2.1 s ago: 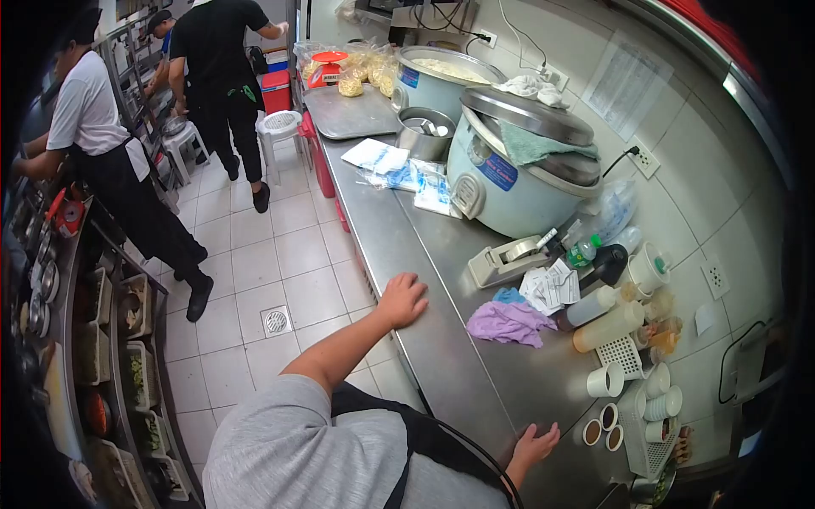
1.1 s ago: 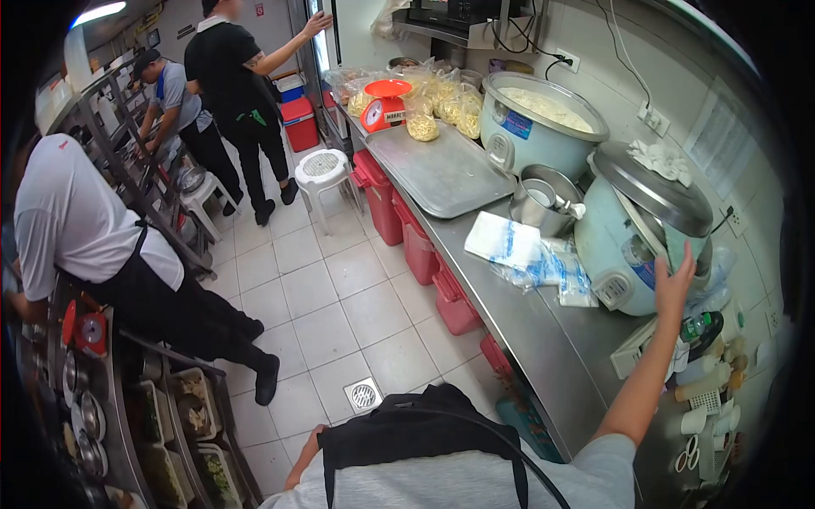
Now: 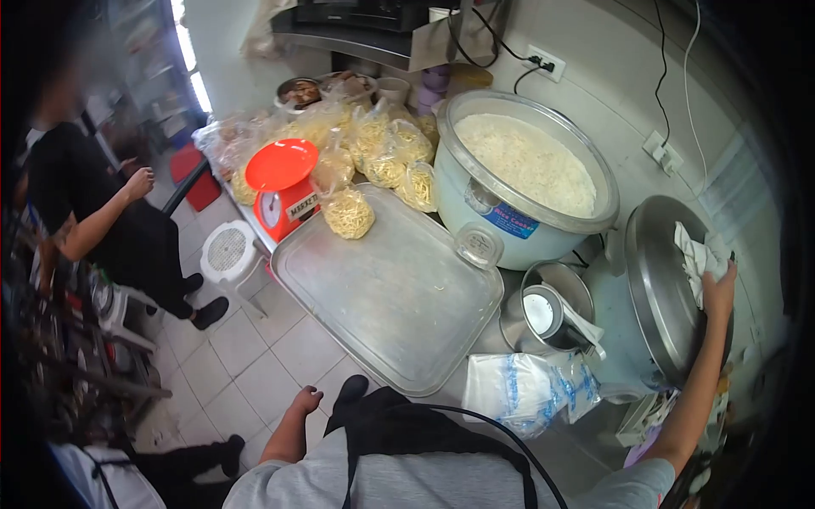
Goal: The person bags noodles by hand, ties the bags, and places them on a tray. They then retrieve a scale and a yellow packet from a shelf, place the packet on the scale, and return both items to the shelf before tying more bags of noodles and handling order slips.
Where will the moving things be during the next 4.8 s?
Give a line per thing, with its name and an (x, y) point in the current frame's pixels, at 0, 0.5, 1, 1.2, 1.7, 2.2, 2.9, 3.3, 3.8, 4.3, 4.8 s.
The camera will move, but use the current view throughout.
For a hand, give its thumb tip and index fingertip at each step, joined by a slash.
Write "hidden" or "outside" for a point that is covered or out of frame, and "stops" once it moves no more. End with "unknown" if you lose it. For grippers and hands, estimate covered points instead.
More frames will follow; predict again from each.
steel rice cooker lid: (675, 282) (554, 205) (524, 144) (523, 144) (537, 150) stops
crumpled white cloth: (700, 258) (580, 162) (535, 107) (534, 110) (549, 119) stops
clear bag of noodles: (348, 213) (348, 213) (348, 213) (348, 213) (352, 216) (397, 285) (403, 294) (400, 306) (373, 348) (410, 398) (467, 446)
left hand: (320, 395)/(312, 392) (279, 323)/(275, 322) (250, 383)/(245, 384) (245, 336)/(245, 335) (338, 204)/(332, 194) (390, 241)/(376, 235) (375, 258)/(373, 252) (380, 296)/(383, 295) (354, 348)/(399, 335) (415, 396)/(423, 395) (511, 431)/(475, 442)
right hand: (712, 274)/(731, 259) (597, 169)/(617, 146) (540, 109)/(567, 102) (540, 111)/(567, 104) (423, 173)/(439, 140) (414, 252)/(407, 225) (444, 300)/(446, 297) (371, 310)/(427, 275) (345, 306)/(358, 298) (415, 335)/(434, 327) (596, 426)/(597, 416)

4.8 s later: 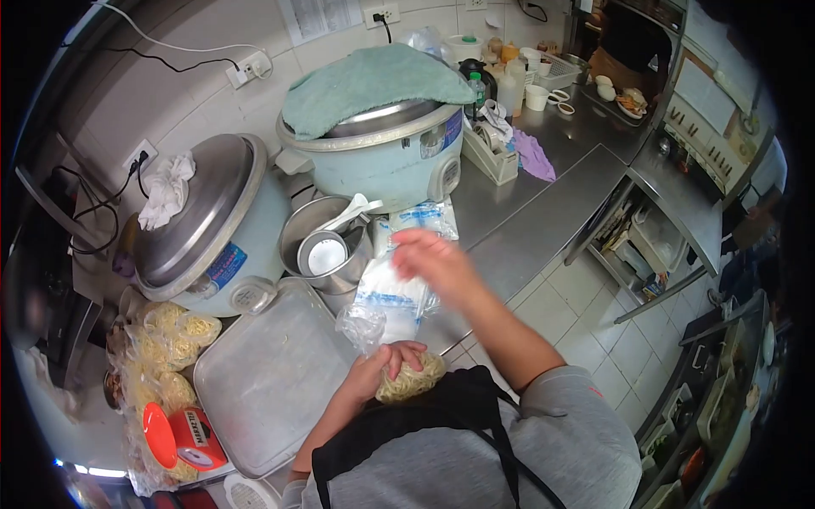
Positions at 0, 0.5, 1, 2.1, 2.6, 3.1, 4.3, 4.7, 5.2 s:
clear bag of noodles: (409, 375) (456, 345) (474, 339) (333, 384) (299, 392) (316, 397) (305, 394) (312, 401) (311, 400)
left hand: (383, 343)/(392, 376) (453, 300)/(454, 335) (484, 300)/(495, 303) (299, 365)/(307, 373) (283, 396)/(279, 389) (246, 382)/(253, 381) (259, 389)/(256, 388) (279, 380)/(278, 381) (281, 388)/(276, 390)
right hand: (406, 251)/(397, 247) (584, 287)/(587, 282) (519, 268)/(510, 256) (297, 283)/(285, 279) (280, 391)/(288, 381) (267, 347)/(272, 351) (268, 392)/(270, 388) (276, 388)/(269, 382) (276, 378)/(279, 385)

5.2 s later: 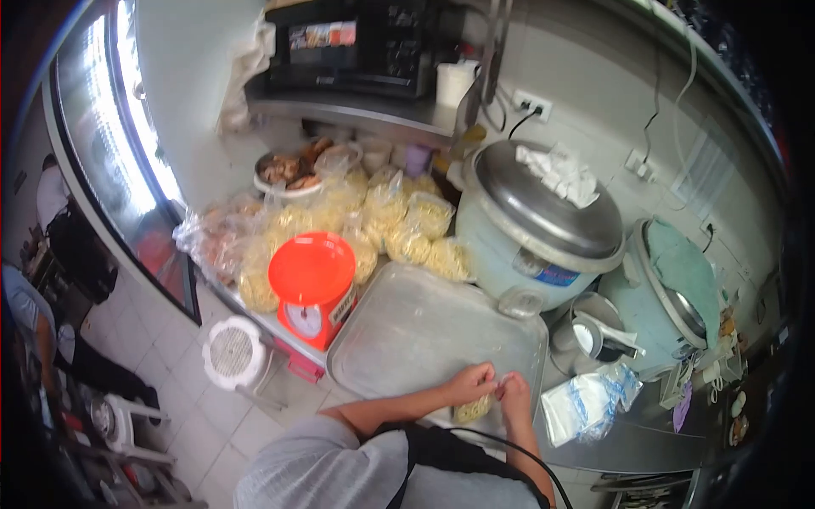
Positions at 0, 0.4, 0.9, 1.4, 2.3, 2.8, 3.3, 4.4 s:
clear bag of noodles: (472, 407) (496, 361) stops
orange kitchen scale: (313, 289) (313, 289) (313, 289) (313, 289) (313, 289) (313, 289) (315, 291) (229, 234)
left hand: (493, 386)/(486, 383) (407, 311)/(405, 289) (282, 295)/(261, 278) (355, 271)/(349, 261) (248, 321)/(224, 300) (271, 349)/(255, 335) (268, 318)/(274, 322) (203, 273)/(233, 267)
right hand: (508, 380)/(503, 385) (525, 367)/(521, 366) (506, 369)/(504, 364) (510, 403)/(509, 397) (479, 399)/(476, 396) (419, 394)/(417, 370) (342, 268)/(346, 264) (265, 219)/(273, 215)

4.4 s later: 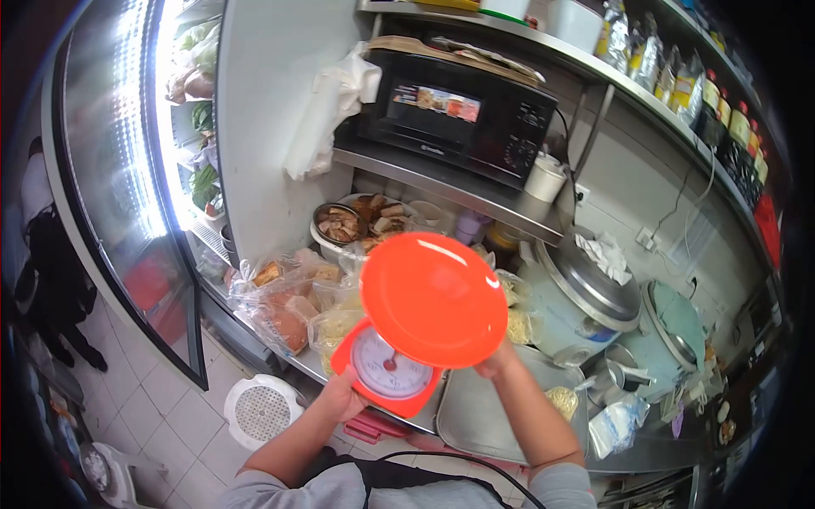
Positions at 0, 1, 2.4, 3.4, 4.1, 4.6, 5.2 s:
orange kitchen scale: (415, 327) (298, 164) (333, 190) (339, 178) (352, 102) (389, 44) (374, 72)
yellow glove packet: (443, 4) outside (405, 322) (325, 105) (385, 49) (364, 31) (339, 10)
left hand: (348, 363)/(376, 352) (248, 201)/(273, 192) (295, 211)/(317, 210) (299, 206)/(321, 204) (313, 126)/(343, 122) (343, 50)/(372, 53) (334, 87)/(364, 89)
right hand: (465, 314)/(451, 305) (460, 2)/outside (427, 331)/(441, 300) (388, 137)/(373, 120) (468, 102)/(478, 76) (502, 88)/(528, 41) outside

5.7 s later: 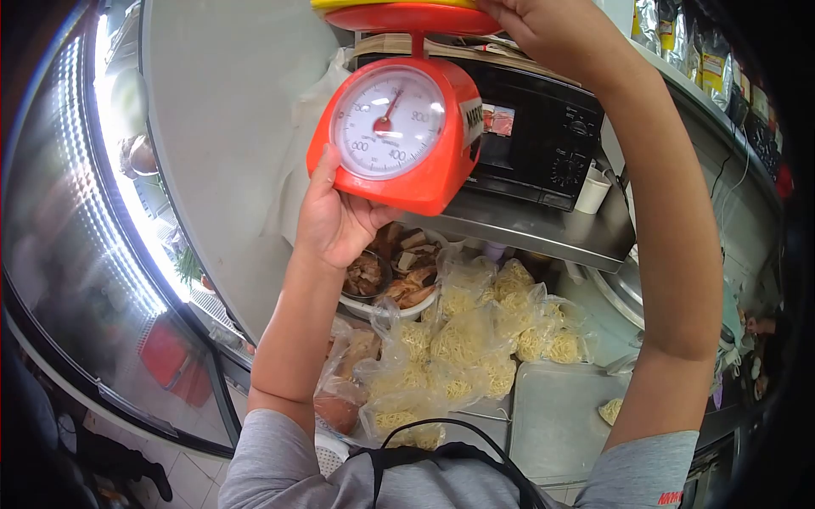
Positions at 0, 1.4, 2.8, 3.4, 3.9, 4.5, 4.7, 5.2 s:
orange kitchen scale: (396, 115) outside hidden hidden hidden hidden hidden hidden
left hand: (327, 144)/(375, 134) outside (467, 390)/(481, 351) (428, 432)/(422, 400) (392, 404)/(379, 381) (382, 410)/(382, 403) (381, 375)/(379, 360) (556, 376)/(559, 357)
right hand: (502, 5)/outside (679, 508)/(689, 495) (583, 496)/(586, 487) outside/(573, 503) (568, 504)/(570, 495) (447, 447)/(454, 416) (485, 440)/(495, 419) (579, 457)/(582, 446)

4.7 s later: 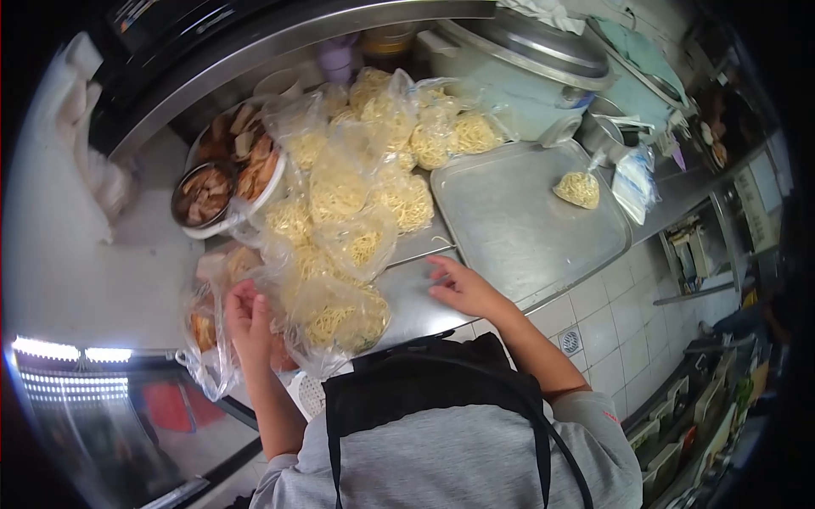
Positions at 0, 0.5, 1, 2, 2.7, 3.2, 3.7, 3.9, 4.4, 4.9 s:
clear bag of noodles: (475, 132) (475, 132) (493, 129) (623, 229) (616, 243) (614, 255) (600, 260) (602, 257) (597, 264) (606, 263)
left hand: (262, 296)/(250, 282) (475, 176)/(466, 149) (497, 112)/(493, 115) (625, 188)/(625, 189) (618, 216)/(616, 220) (614, 287)/(618, 240) (600, 267)/(607, 234) (600, 258)/(604, 230) (599, 251)/(602, 237) (626, 259)/(627, 256)
right hand: (432, 294)/(430, 261) (561, 261)/(557, 245) (579, 267)/(566, 256) (645, 242)/(648, 232) (632, 250)/(641, 222) (617, 244)/(615, 233) (610, 245)/(612, 234) (614, 239)/(615, 231) (631, 226)/(623, 217) (612, 266)/(612, 228)

